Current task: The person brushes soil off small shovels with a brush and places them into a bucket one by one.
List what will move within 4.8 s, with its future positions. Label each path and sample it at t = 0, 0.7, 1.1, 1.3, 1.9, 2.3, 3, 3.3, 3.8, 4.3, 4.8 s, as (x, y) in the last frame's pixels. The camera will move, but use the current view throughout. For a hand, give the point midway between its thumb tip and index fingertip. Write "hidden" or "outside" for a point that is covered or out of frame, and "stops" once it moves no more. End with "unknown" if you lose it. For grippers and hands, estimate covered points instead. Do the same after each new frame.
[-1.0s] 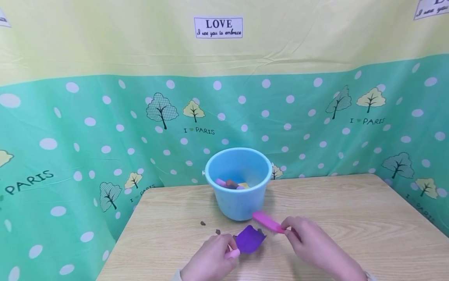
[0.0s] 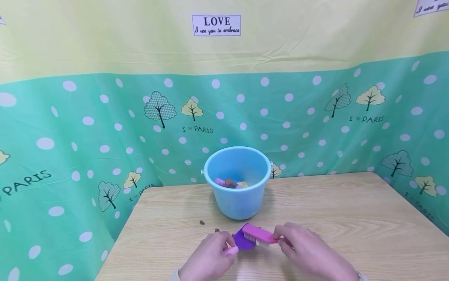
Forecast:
purple shovel with pink handle: (243, 243) (245, 239) (246, 233) (249, 231) (251, 232) (251, 233) (246, 236) (249, 234) (251, 232) (241, 234) (248, 231)
pink scrubbing brush: (264, 235) (280, 224) (280, 213) (279, 212) (277, 214) (271, 218) (255, 227) (262, 223) (273, 222) (254, 227) (264, 222)
left hand: (233, 255) (235, 254) (235, 250) (236, 247) (241, 253) (239, 252) (238, 246) (238, 246) (236, 247) (234, 244) (235, 243)
right hand: (274, 246) (289, 232) (291, 223) (291, 223) (288, 225) (282, 230) (267, 240) (272, 238) (281, 234) (266, 238) (274, 236)

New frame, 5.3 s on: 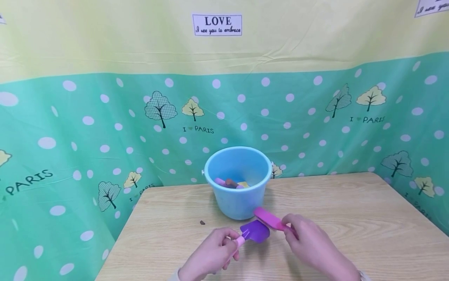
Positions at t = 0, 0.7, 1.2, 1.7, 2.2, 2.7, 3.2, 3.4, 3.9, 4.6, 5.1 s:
purple shovel with pink handle: (251, 233) (251, 233) (249, 234) (251, 235) (253, 233) (256, 227) (254, 216) (253, 214) (243, 202) (240, 177) (238, 171)
pink scrubbing brush: (273, 221) (272, 218) (275, 221) (281, 215) (286, 213) (291, 208) (294, 209) (294, 209) (292, 211) (292, 216) (293, 218)
left hand: (238, 246) (241, 244) (237, 248) (235, 252) (235, 248) (237, 245) (236, 236) (234, 233) (227, 224) (226, 195) (227, 185)
right hand: (282, 231) (282, 231) (285, 233) (291, 227) (296, 222) (302, 219) (304, 218) (304, 219) (302, 225) (299, 232) (300, 234)

